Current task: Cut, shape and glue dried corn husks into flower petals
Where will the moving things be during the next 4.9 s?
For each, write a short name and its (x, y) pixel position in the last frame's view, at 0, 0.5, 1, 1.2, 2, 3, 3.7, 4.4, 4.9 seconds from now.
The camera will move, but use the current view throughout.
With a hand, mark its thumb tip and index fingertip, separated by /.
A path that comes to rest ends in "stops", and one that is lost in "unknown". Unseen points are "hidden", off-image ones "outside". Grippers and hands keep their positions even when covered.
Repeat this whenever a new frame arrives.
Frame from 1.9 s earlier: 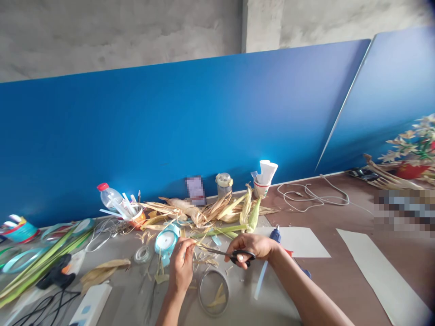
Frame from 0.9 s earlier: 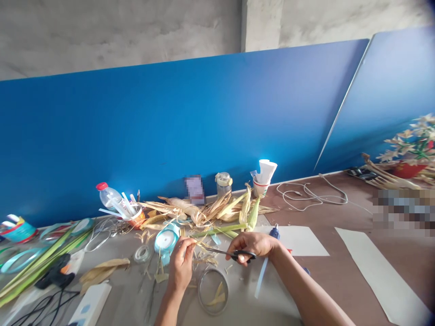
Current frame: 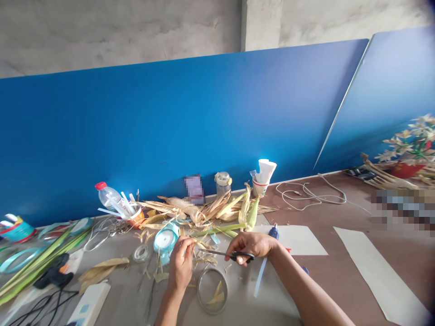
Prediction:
black-handled scissors: (230, 254) (228, 255) (233, 238) (226, 233) (230, 243) (228, 240) stops
small corn husk petal: (198, 242) (198, 240) (190, 233) (186, 232) (184, 243) (198, 241) (190, 236) (184, 235) (184, 235)
left hand: (193, 244)/(198, 244) (191, 243)/(196, 243) (186, 240)/(185, 238) (184, 239)/(183, 237) (190, 245)/(191, 245) (196, 242)/(197, 247) (195, 241)/(196, 240) (188, 239)/(188, 244) (188, 239)/(187, 243)
right hand: (239, 264)/(226, 261) (237, 265)/(227, 261) (232, 246)/(227, 243) (230, 240)/(227, 235) (231, 236)/(232, 238) (207, 242)/(204, 240) (213, 234)/(214, 245) (212, 253)/(212, 257) (214, 249)/(213, 253)

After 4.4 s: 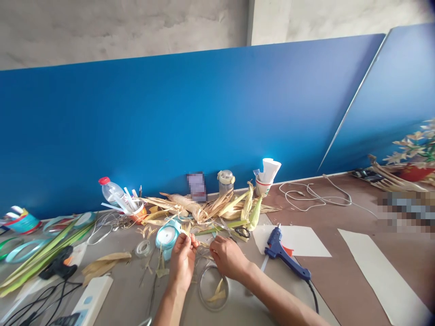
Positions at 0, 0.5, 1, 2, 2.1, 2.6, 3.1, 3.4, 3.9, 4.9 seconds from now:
small corn husk petal: (187, 232) (186, 232) (185, 231) (184, 232) (184, 232) (183, 231) (184, 231) (184, 230) (188, 232) (202, 236)
yellowish corn husk scraps: (218, 292) (218, 292) (218, 292) (218, 292) (218, 292) (218, 292) (217, 293) (216, 284) (206, 262) (207, 265)
left hand: (191, 236)/(190, 241) (191, 236)/(190, 240) (190, 236)/(189, 240) (183, 234)/(182, 237) (183, 235)/(182, 238) (184, 235)/(183, 237) (186, 235)/(185, 239) (188, 236)/(186, 239) (193, 239)/(191, 240) (205, 243)/(203, 241)
right hand: (214, 250)/(214, 255) (215, 247)/(215, 250) (224, 236)/(217, 237) (221, 242)/(212, 242) (222, 243)/(214, 241) (223, 247)/(213, 249) (221, 284)/(218, 285) (221, 266)/(221, 272) (216, 251)/(214, 248) (205, 241)/(207, 242)

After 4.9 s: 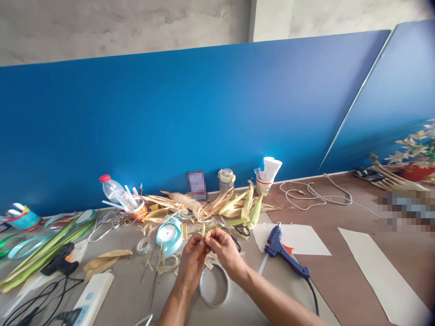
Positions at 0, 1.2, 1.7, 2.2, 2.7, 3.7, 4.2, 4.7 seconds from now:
small corn husk petal: (203, 234) (190, 228) (190, 232) (186, 231) (185, 231) (192, 230) (188, 229) (186, 229)
left hand: (205, 241)/(204, 239) (195, 236)/(194, 236) (195, 238)/(193, 239) (193, 236)/(190, 239) (191, 236)/(189, 240) (195, 239)/(195, 240) (192, 237)/(192, 238) (191, 235)/(190, 238)
right hand: (205, 239)/(208, 240) (218, 263)/(212, 264) (217, 240)/(210, 239) (212, 200)/(204, 190) (210, 195)/(204, 187) (265, 251)/(258, 247) (230, 231)/(227, 235) (206, 263)/(207, 259)

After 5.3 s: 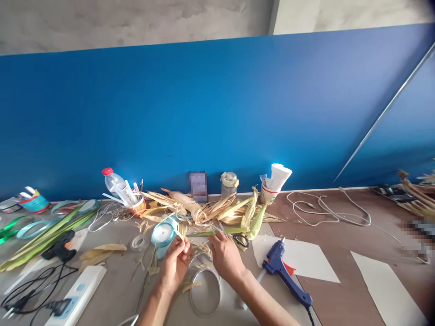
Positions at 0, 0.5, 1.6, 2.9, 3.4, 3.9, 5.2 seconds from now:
small corn husk petal: (181, 234) (179, 233) (197, 237) (197, 236) (195, 235) (200, 237) (196, 241)
left hand: (185, 241)/(184, 242) (184, 240)/(185, 242) (200, 246)/(199, 245) (196, 245)/(196, 243) (193, 242)/(193, 240) (200, 247)/(198, 246) (197, 246)/(197, 245)
right hand: (213, 244)/(209, 247) (191, 288)/(191, 286) (212, 234)/(208, 235) (216, 243)/(211, 242) (216, 232)/(215, 230) (213, 233)/(214, 235) (204, 241)/(207, 244)

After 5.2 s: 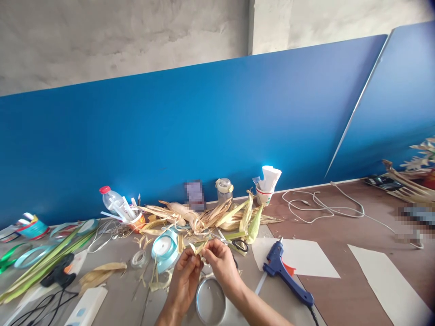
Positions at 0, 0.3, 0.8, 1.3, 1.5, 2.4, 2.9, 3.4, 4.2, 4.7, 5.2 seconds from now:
black-handled scissors: (232, 256) (232, 256) (232, 256) (232, 256) (232, 256) (232, 256) (232, 256) (232, 256) (219, 259) (220, 253) (190, 269)
small corn husk petal: (195, 250) (197, 251) (198, 250) (198, 250) (197, 250) (205, 255) (200, 253) (196, 249) (190, 249) stops
left hand: (196, 256)/(196, 254) (198, 257)/(197, 256) (200, 259)/(200, 255) (201, 260)/(200, 258) (201, 259)/(198, 257) (204, 264)/(203, 265) (201, 260)/(198, 260) (197, 258)/(194, 259) (191, 257)/(190, 259) stops
right hand: (202, 249)/(205, 253) (200, 252)/(204, 255) (201, 253)/(204, 255) (202, 255)/(203, 255) (200, 254)/(202, 254) (209, 243)/(211, 249) (219, 234)/(219, 242) (234, 251)/(233, 242) (236, 260)/(232, 247) (241, 255)/(234, 248) (206, 266)/(201, 254)

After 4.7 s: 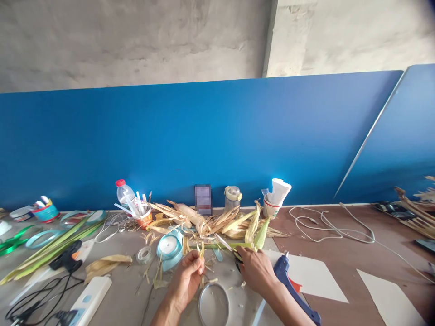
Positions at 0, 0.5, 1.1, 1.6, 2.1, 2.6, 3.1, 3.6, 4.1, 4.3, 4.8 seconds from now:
black-handled scissors: (235, 254) (219, 260) (215, 262) (215, 262) (215, 261) (215, 260) (234, 254) (240, 249) stops
small corn husk petal: (200, 250) (198, 250) (198, 251) (198, 252) (199, 252) (198, 251) (201, 251) (202, 254) (203, 257) stops
right hand: (247, 263)/(239, 256) (215, 268)/(210, 256) (209, 276)/(201, 270) (209, 277)/(202, 270) (209, 277)/(203, 270) (215, 276)/(207, 274) (225, 262)/(217, 255) (247, 264)/(235, 260) (250, 261)/(238, 259) (252, 260)/(239, 261) (253, 261)/(242, 265)

